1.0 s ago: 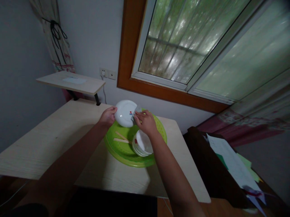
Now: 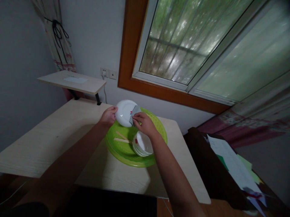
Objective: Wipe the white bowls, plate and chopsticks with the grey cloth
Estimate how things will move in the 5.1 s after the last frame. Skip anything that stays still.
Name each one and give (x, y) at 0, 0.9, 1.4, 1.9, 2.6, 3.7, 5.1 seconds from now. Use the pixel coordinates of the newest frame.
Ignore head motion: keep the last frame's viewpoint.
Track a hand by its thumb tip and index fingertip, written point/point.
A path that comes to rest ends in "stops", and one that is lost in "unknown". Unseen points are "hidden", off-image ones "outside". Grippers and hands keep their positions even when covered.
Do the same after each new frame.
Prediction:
grey cloth: (135, 113) (133, 117) (130, 112) (128, 121) (133, 118) (128, 120) (125, 119)
right hand: (134, 121)/(131, 118) (134, 121)/(131, 121) (131, 120)/(130, 111) (132, 123)/(128, 121) (137, 117)/(136, 116) (132, 121)/(131, 119) (130, 123)/(126, 116)

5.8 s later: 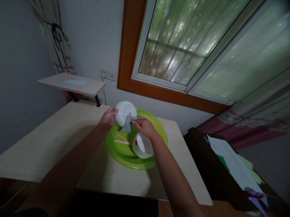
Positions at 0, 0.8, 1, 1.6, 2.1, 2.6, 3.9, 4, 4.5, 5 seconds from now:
white plate with a flower print: (126, 114) (127, 115) (126, 114) (127, 116) (127, 114) (127, 116) (126, 115) (127, 115) (129, 118) (129, 120)
grey cloth: (128, 123) (132, 119) (129, 124) (131, 114) (125, 123) (130, 115) (134, 116) (139, 113) (135, 112) (133, 110)
left hand: (119, 110)/(118, 109) (121, 111)/(120, 110) (120, 110)/(119, 109) (122, 112)/(121, 111) (120, 111)/(119, 110) (122, 112)/(121, 111) (119, 110)/(117, 109) (120, 111)/(119, 110) (126, 116)/(125, 113) (127, 116)/(127, 113)
right hand: (133, 122)/(131, 122) (135, 120)/(135, 118) (133, 124)/(131, 123) (133, 121)/(132, 114) (130, 127)/(126, 123) (133, 121)/(132, 113) (139, 119)/(138, 116) (143, 117)/(142, 114) (139, 116)/(137, 109) (135, 117)/(134, 108)

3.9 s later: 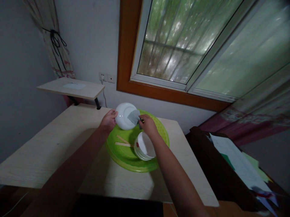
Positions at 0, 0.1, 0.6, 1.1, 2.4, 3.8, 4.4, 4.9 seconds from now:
white plate with a flower print: (126, 116) (128, 117) (129, 120) (129, 121) (131, 120) (133, 116) (130, 120) (132, 118)
grey cloth: (135, 117) (140, 114) (136, 113) (133, 112) (141, 113) (143, 120) (133, 112) (142, 111)
left hand: (119, 112)/(118, 111) (120, 113)/(120, 112) (126, 117)/(126, 115) (127, 118)/(127, 115) (127, 118)/(127, 115) (125, 116)/(124, 113) (128, 119)/(127, 115) (125, 116)/(125, 114)
right hand: (140, 120)/(138, 117) (144, 118)/(142, 115) (139, 117)/(138, 110) (135, 119)/(134, 110) (142, 114)/(141, 109) (144, 114)/(140, 114) (133, 122)/(130, 112) (142, 115)/(142, 107)

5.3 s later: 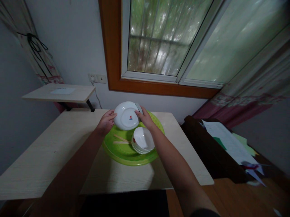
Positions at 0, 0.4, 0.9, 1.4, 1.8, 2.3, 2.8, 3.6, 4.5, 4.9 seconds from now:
grey cloth: (139, 108) (133, 110) (128, 108) (126, 108) (131, 109) (126, 109) (132, 108) (132, 116) (127, 110) (133, 116)
left hand: (118, 114)/(118, 112) (126, 121)/(123, 113) (125, 122)/(122, 115) (123, 120)/(119, 114) (122, 118)/(117, 114) (122, 119)/(119, 114) (123, 120)/(118, 115) (122, 118)/(116, 114) stops
right hand: (136, 111)/(136, 106) (133, 115)/(132, 107) (131, 116)/(128, 107) (127, 118)/(124, 108) (132, 114)/(131, 106) (126, 120)/(122, 110) (133, 113)/(132, 106) (134, 112)/(131, 113) (128, 117)/(126, 107) (133, 113)/(132, 109)

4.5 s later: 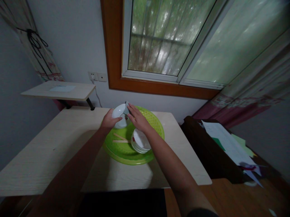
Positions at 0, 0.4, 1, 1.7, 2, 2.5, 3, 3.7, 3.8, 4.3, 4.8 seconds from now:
grey cloth: (127, 109) (133, 115) (127, 109) (135, 114) (135, 113) (125, 107) (130, 110) (129, 106) (128, 108) (132, 110) (127, 108)
left hand: (122, 118)/(118, 113) (121, 116)/(116, 112) (123, 119)/(120, 115) (122, 117)/(117, 113) (122, 117)/(118, 113) (121, 117)/(117, 113) (118, 114)/(112, 109) (120, 115)/(115, 111) (119, 114)/(114, 110) (122, 116)/(116, 112) (123, 118)/(118, 113)
right hand: (128, 116)/(127, 106) (133, 112)/(132, 108) (125, 120)/(120, 110) (137, 108)/(133, 106) (136, 109)/(133, 105) (124, 120)/(119, 111) (129, 115)/(130, 107) (127, 117)/(125, 106) (128, 116)/(127, 105) (130, 114)/(132, 104) (126, 118)/(123, 106)

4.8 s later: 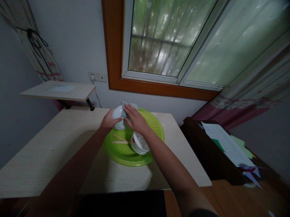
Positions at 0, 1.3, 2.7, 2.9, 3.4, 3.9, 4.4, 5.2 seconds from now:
grey cloth: (127, 108) (134, 113) (126, 110) (132, 114) (128, 110) stops
right hand: (126, 119)/(123, 107) (133, 117)/(131, 108) (125, 119)/(122, 110) (132, 113)/(130, 108) (130, 115)/(128, 107) (129, 115)/(125, 107) (127, 117)/(122, 110) (130, 114)/(127, 108)

